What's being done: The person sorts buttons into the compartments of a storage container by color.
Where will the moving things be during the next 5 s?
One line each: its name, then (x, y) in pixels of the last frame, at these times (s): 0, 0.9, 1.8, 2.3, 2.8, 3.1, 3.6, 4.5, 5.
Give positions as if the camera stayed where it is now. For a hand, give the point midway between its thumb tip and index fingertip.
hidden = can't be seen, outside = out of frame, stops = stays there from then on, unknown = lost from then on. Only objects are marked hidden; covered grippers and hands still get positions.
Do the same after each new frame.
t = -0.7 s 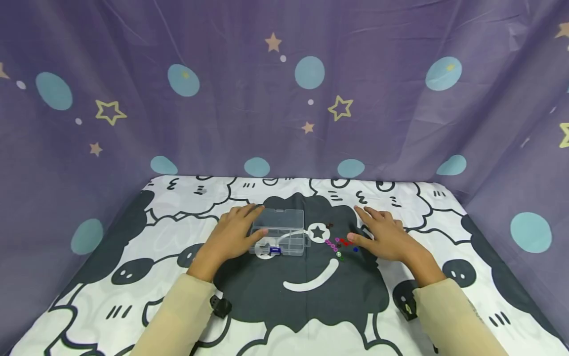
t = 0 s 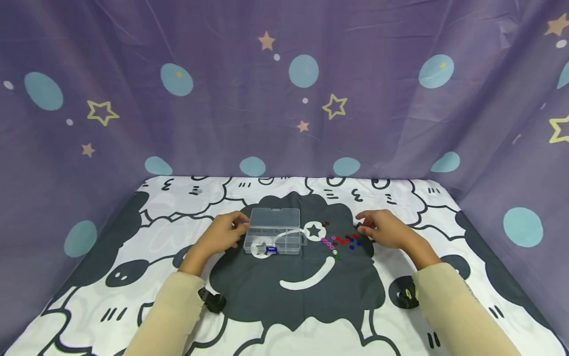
blue button: (356, 236) (356, 236) (356, 240) (356, 239) (353, 233) (343, 228) (327, 224) (309, 227) (302, 227)
right hand: (350, 224) (354, 243) (352, 244) (354, 242) (349, 232) (339, 226) (323, 223) (304, 222) (295, 226)

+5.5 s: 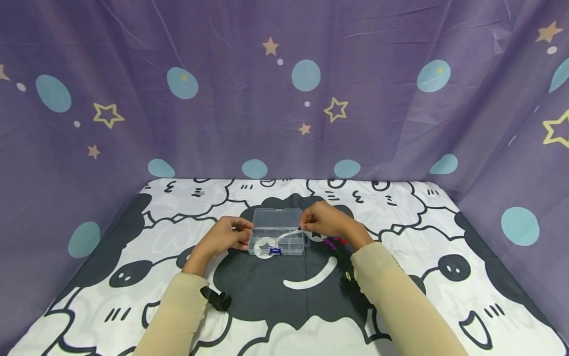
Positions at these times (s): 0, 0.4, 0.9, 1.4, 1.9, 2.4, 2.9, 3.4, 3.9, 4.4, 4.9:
blue button: (350, 237) (350, 237) (350, 237) (350, 237) (350, 237) (351, 239) (352, 239) (348, 233) (338, 224) (325, 223) (311, 228)
right hand: (295, 229) (300, 226) (316, 225) (335, 230) (347, 237) (348, 240) (351, 239) (346, 233) (336, 225) (320, 223) (307, 225)

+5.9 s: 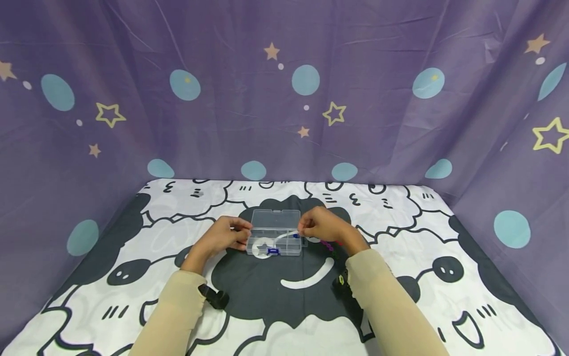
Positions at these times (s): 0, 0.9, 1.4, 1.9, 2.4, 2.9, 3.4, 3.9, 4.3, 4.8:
blue button: (350, 248) (350, 248) (350, 248) (350, 248) (351, 248) (351, 247) (350, 243) (344, 239) (338, 236) (328, 232)
right hand: (293, 233) (320, 233) (335, 236) (345, 242) (346, 248) (347, 249) (346, 243) (341, 239) (334, 236) (324, 232)

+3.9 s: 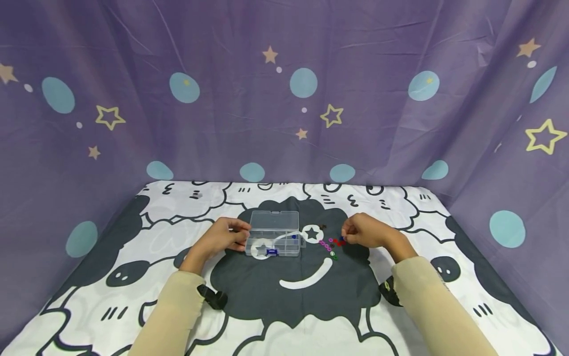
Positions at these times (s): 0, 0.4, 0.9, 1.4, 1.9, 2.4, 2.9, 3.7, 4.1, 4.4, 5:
blue button: (342, 239) (336, 236) (326, 233) (314, 232) (300, 233) (293, 234) stops
right hand: (339, 239) (332, 236) (322, 232) (310, 231) (296, 234) (289, 235) (287, 235) (301, 233) (307, 232) (312, 232) (320, 230)

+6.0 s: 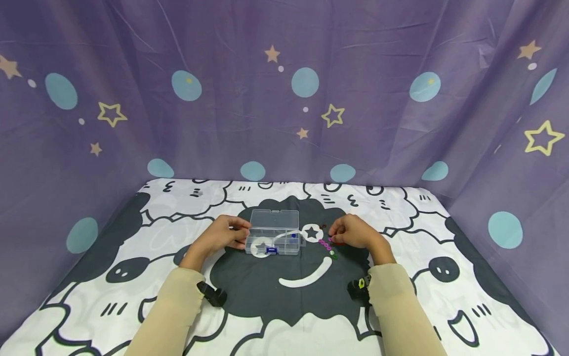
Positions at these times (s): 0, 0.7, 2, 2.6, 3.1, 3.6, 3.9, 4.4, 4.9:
pink button: (330, 239) (330, 240) (315, 233) (299, 237) (294, 240) (294, 246) stops
right hand: (325, 239) (325, 240) (309, 231) (295, 237) (288, 239) (293, 237) (302, 234) (312, 234) (316, 239)

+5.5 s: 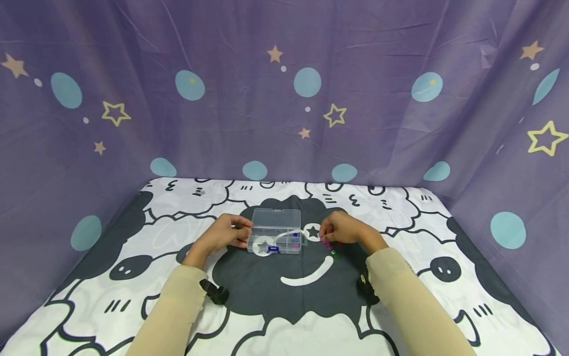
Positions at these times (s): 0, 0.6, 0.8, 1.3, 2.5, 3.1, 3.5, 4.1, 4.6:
pink button: (324, 240) (320, 240) (324, 240) (325, 241) (320, 235) (307, 236) (300, 238) (295, 241) (296, 245)
right hand: (316, 239) (317, 239) (319, 240) (321, 241) (315, 231) (304, 235) (295, 238) (290, 242) (294, 238)

